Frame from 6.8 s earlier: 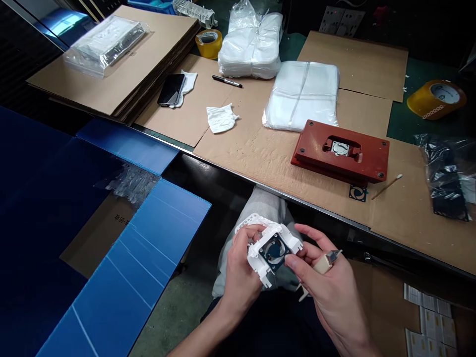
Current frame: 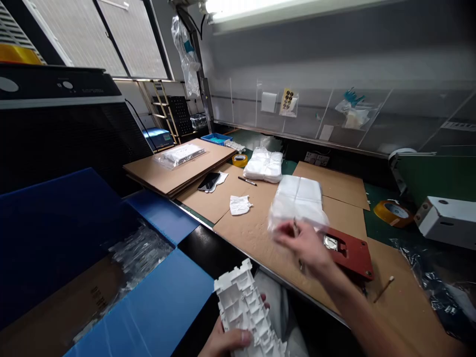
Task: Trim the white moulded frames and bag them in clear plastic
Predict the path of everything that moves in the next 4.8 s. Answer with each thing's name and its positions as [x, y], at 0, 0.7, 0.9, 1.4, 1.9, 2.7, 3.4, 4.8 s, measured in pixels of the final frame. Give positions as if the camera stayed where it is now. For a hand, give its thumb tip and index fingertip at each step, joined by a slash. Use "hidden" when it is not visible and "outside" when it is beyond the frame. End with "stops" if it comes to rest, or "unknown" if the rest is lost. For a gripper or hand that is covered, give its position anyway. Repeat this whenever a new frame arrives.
white moulded plastic frame: hidden [256, 347] [258, 356] outside outside [277, 347] outside [322, 345]
craft knife with beige handle: [299, 248] outside outside outside outside outside outside outside
clear plastic bag: [289, 220] outside outside outside [298, 323] [280, 315] [301, 351] outside
right hand: [273, 232]/[277, 230] outside [330, 344]/[323, 345] outside outside outside outside [394, 336]/[388, 324]

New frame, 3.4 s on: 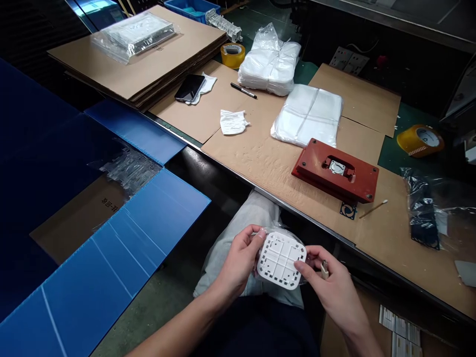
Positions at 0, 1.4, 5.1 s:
white moulded plastic frame: [281, 260] [315, 266] hidden
craft knife with beige handle: [324, 269] [401, 278] hidden
clear plastic bag: [281, 250] [338, 269] hidden
left hand: [270, 232]/[269, 239] [296, 256]/[302, 261] unknown
right hand: [297, 259]/[298, 258] [376, 246]/[369, 236] unknown

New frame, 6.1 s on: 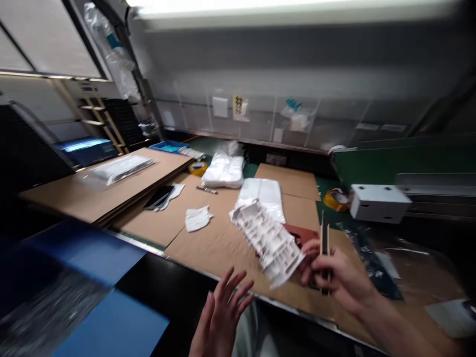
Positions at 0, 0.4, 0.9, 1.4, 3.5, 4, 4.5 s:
craft knife with beige handle: [325, 253] [298, 348] [286, 344] outside outside outside outside
white moulded plastic frame: [268, 241] outside outside outside hidden hidden outside
left hand: [208, 289]/[234, 273] [197, 331]/[242, 327] [215, 356]/outside outside unknown
right hand: [309, 267]/[301, 253] outside [269, 355]/[264, 350] outside outside outside outside

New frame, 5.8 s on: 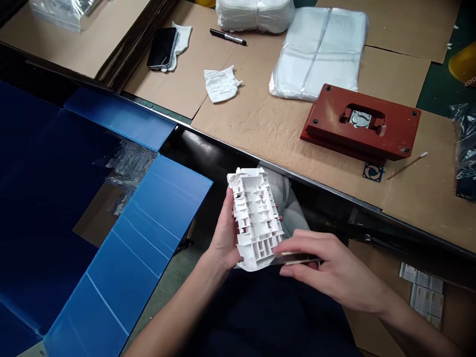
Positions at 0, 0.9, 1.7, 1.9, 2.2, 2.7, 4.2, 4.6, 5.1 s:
craft knife with beige handle: [299, 260] [300, 224] [291, 227] [292, 228] [293, 229] [293, 228] [296, 233] [299, 232] [303, 206]
white moulded plastic frame: [257, 218] [270, 231] [273, 234] [272, 234] [273, 234] [273, 236] [276, 240] [275, 240] [259, 214]
left hand: [233, 188]/[272, 195] [254, 198]/[287, 205] [258, 200]/[286, 212] [258, 200]/[286, 211] [260, 201]/[287, 212] [261, 202]/[288, 210] [263, 205]/[292, 219] [262, 206]/[293, 218] [242, 198]/[264, 192]
right hand: [283, 267]/[274, 256] [286, 283]/[259, 258] [282, 310]/[256, 272] [282, 311]/[256, 270] [283, 311]/[257, 271] [281, 309]/[257, 269] [282, 311]/[262, 272] [283, 310]/[264, 271] [304, 217]/[292, 199]

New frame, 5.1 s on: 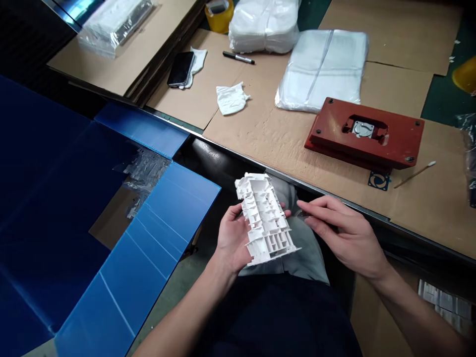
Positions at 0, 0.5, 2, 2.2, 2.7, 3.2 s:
craft knife with beige handle: [306, 211] [321, 207] [312, 223] [316, 221] [313, 223] [308, 228]
white moulded plastic frame: [264, 218] [252, 222] [239, 195] stops
left hand: [248, 203]/[270, 197] [255, 210]/[248, 198] [260, 199]/[231, 172] [260, 197]/[230, 172] stops
right hand: [308, 222]/[296, 204] [314, 208]/[312, 198] [299, 227]/[301, 213] [299, 226]/[303, 209] [292, 237]/[302, 209] [291, 237]/[299, 215]

